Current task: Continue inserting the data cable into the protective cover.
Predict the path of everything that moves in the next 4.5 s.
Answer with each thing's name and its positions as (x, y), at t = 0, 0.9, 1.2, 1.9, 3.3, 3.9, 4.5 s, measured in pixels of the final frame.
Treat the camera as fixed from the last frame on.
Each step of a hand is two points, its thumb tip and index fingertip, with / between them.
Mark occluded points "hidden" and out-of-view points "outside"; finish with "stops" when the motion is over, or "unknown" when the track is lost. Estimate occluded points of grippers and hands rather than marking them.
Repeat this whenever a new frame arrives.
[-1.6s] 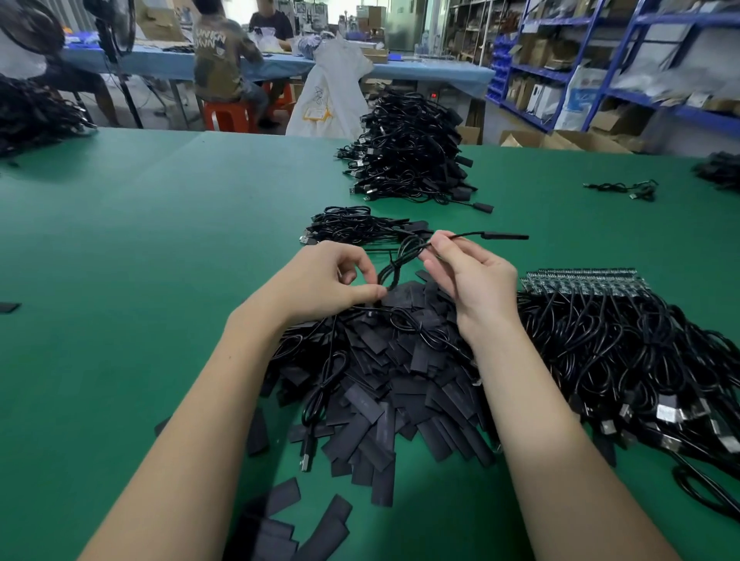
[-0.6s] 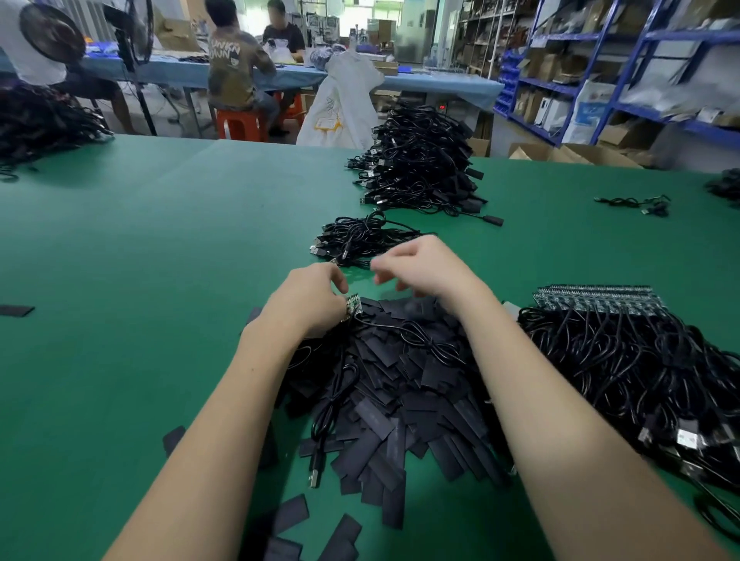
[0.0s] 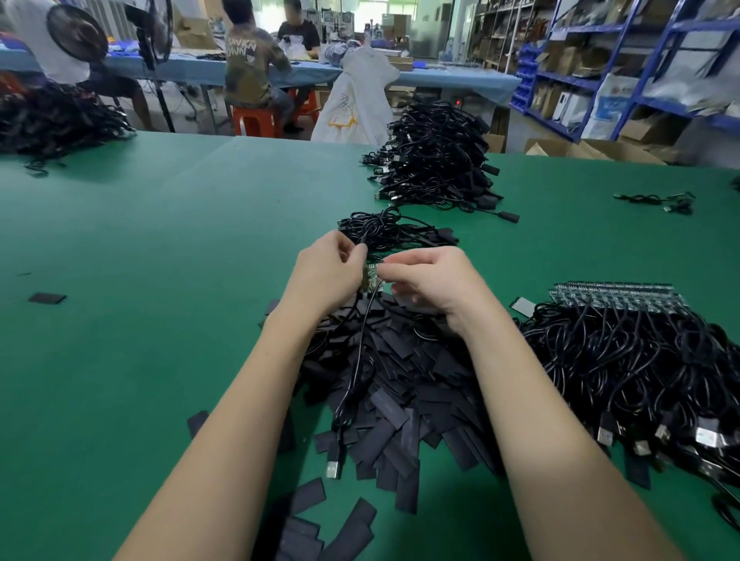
black USB cable with circuit board: (357, 372) (369, 382) (408, 351) (376, 367) (367, 367) (367, 364) (371, 370)
black USB cable with circuit board: (428, 329) (447, 342) (454, 347) (466, 345) stops
black USB cable with circuit board: (314, 347) (328, 358) (317, 341) hidden hidden hidden hidden
flat black protective sleeve: hidden hidden hidden hidden (433, 294) (429, 288) (468, 249)
left hand: (364, 242)/(359, 257) (416, 271)/(420, 274) (371, 280)/(363, 283) (404, 281)/(408, 276) (422, 289)/(422, 279) (417, 286)/(414, 275) (434, 295)/(436, 281)
right hand: (375, 272)/(380, 268) (416, 281)/(414, 275) (452, 261)/(451, 263) (454, 280)/(442, 281) (423, 288)/(436, 287) (421, 294)/(429, 279) (464, 256)/(470, 245)

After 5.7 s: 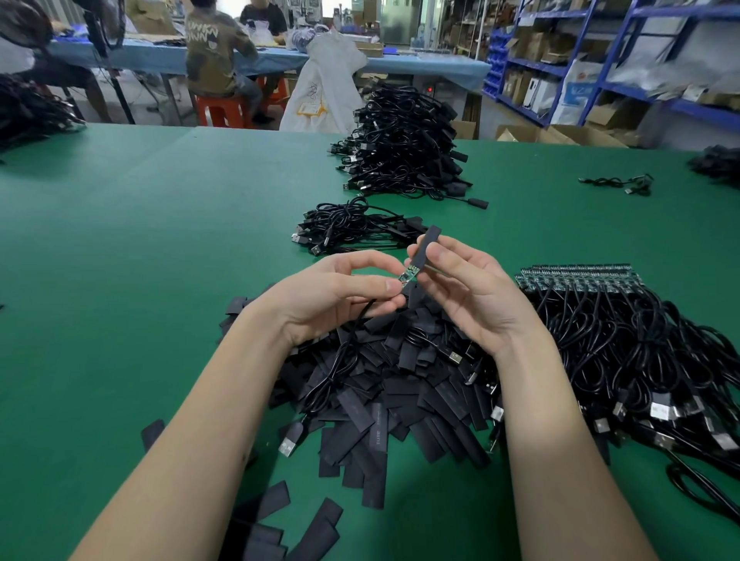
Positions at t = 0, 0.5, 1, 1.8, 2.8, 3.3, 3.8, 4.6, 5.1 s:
black USB cable with circuit board: (333, 368) (346, 357) (342, 359) (351, 349) (351, 288) (344, 192) (375, 226) hidden hidden
black USB cable with circuit board: (423, 339) (423, 339) (423, 339) (423, 339) (423, 339) (423, 339) (423, 339) (371, 310) (399, 318)
black USB cable with circuit board: hidden hidden hidden hidden hidden (287, 342) (287, 342) (271, 339) (293, 339)
flat black protective sleeve: (425, 246) (420, 247) (419, 246) (409, 249) (425, 230) hidden hidden hidden hidden
left hand: (396, 290)/(403, 273) (400, 282)/(391, 266) (398, 280)/(394, 272) (397, 277)/(386, 269) (377, 249)/(381, 264) (386, 199)/(392, 204) (365, 229)/(370, 233) (322, 261)/(309, 285) (359, 241)/(371, 243)
right hand: (429, 248)/(419, 238) (422, 249)/(418, 241) (414, 249)/(414, 244) (404, 246)/(411, 224) (447, 228)/(441, 231) (436, 239)/(426, 241) (413, 252)/(407, 255) (354, 289)/(357, 294) (370, 246)/(371, 249)

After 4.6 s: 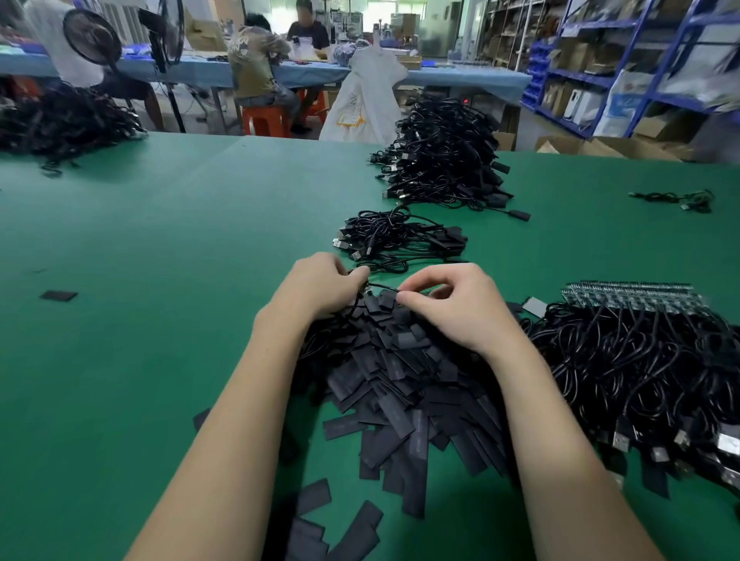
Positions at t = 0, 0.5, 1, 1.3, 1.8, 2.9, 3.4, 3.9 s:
black USB cable with circuit board: (422, 315) (453, 322) (456, 326) (460, 330) (483, 338) (434, 324) (467, 343) (471, 345)
black USB cable with circuit board: (318, 338) (344, 338) (367, 334) (370, 335) (354, 336) (354, 356) hidden hidden
left hand: (364, 266)/(350, 289) (404, 247)/(416, 250) (428, 247)/(429, 248) (434, 259)/(441, 259) (380, 246)/(374, 252) (416, 265)/(413, 263) (439, 274)/(430, 271) (451, 283)/(438, 279)
right hand: (397, 294)/(399, 299) (416, 252)/(417, 256) (429, 249)/(434, 243) (436, 262)/(428, 255) (467, 229)/(466, 226) (426, 346)/(418, 332) (467, 261)/(465, 244) (478, 254)/(470, 238)

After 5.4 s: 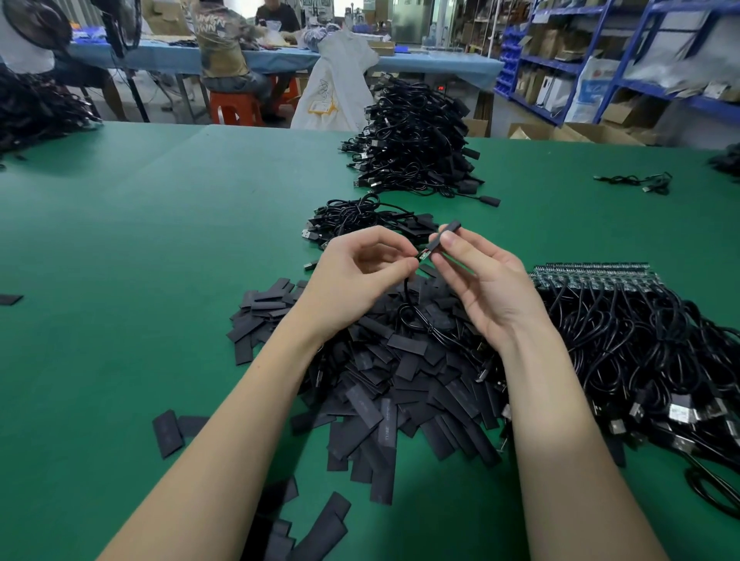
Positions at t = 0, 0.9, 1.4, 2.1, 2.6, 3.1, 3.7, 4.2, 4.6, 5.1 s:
black USB cable with circuit board: (430, 324) (432, 323) (431, 323) (433, 323) (431, 323) (432, 322) (433, 323) (430, 315) (384, 227) (386, 220)
flat black protective sleeve: (443, 236) (439, 239) (439, 239) (443, 238) (438, 239) (428, 240) (432, 236) (459, 220) (419, 134) hidden
left hand: (415, 265)/(414, 258) (415, 265)/(416, 259) (412, 265)/(415, 257) (415, 266)/(415, 264) (413, 264)/(413, 259) (418, 262)/(407, 256) (418, 260)/(409, 255) (428, 260)/(426, 260) (401, 176)/(408, 175) (395, 214)/(391, 201)
right hand: (442, 238)/(438, 232) (435, 243)/(434, 234) (438, 241)/(437, 235) (435, 246)/(430, 237) (431, 249)/(423, 239) (430, 234)/(435, 214) (431, 235)/(437, 217) (468, 211)/(471, 198) (478, 212)/(465, 212) (470, 221)/(458, 221)

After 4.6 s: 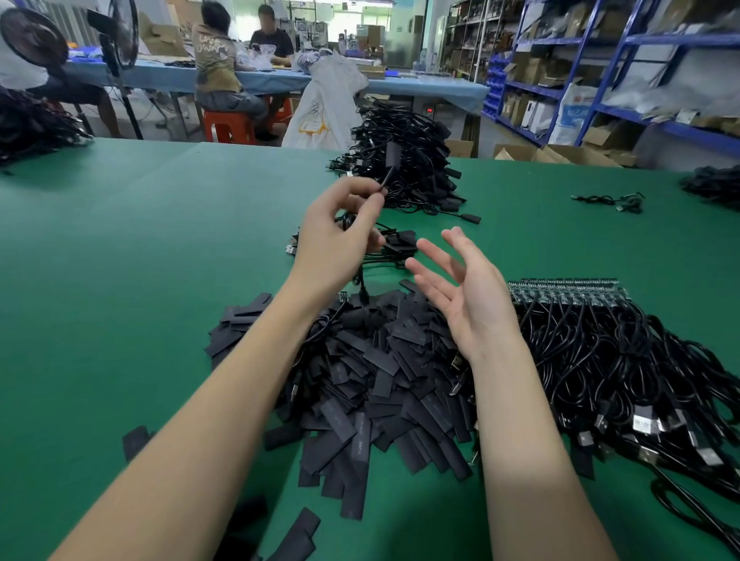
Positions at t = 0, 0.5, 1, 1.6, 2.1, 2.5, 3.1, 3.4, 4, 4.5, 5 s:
black USB cable with circuit board: (314, 338) (314, 338) (314, 338) (302, 348) (301, 350) (297, 353) (296, 352) stops
flat black protective sleeve: hidden hidden hidden hidden hidden hidden hidden hidden hidden (367, 303) (384, 279)
left hand: (377, 195)/(383, 194) (377, 231)/(373, 218) (369, 260)/(365, 265) (357, 295)/(372, 291) (378, 288)/(377, 282) (372, 281)/(371, 276) (381, 282)/(379, 279) (369, 274)/(366, 268) (368, 271)/(371, 266) (368, 267)/(377, 264) (380, 269)/(389, 264)
right hand: (451, 229)/(440, 230) (444, 238)/(434, 238) (426, 251)/(414, 249) (399, 270)/(400, 261) (400, 276)/(396, 271) (397, 331)/(394, 324) (400, 269)/(403, 270) (380, 305)/(391, 298) (356, 337)/(359, 324) (371, 311)/(362, 308) (386, 275)/(375, 267)

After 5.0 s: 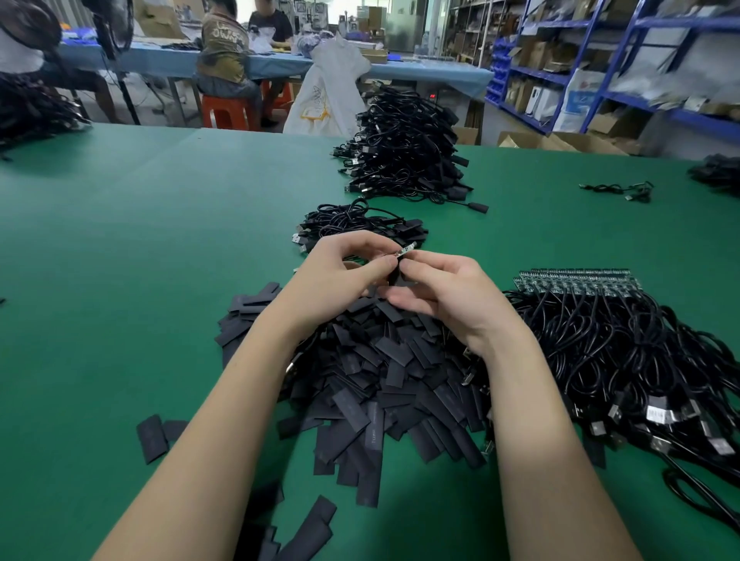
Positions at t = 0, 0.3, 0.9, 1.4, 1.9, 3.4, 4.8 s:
black USB cable with circuit board: (310, 338) (314, 336) (313, 339) (313, 339) (315, 339) (336, 338) (348, 329)
flat black protective sleeve: (395, 270) (402, 264) (422, 243) (441, 231) (440, 239) (425, 236) (430, 244)
left hand: (391, 259)/(401, 254) (394, 257)/(403, 251) (399, 257)/(408, 253) (403, 258)/(411, 252) (404, 259)/(414, 251) (408, 257)/(405, 256) (401, 270)/(401, 270)
right hand: (397, 265)/(386, 257) (401, 268)/(396, 252) (414, 256)/(417, 243) (434, 237)/(441, 228) (441, 244)/(439, 233) (422, 235)/(426, 224) (425, 243)/(435, 233)

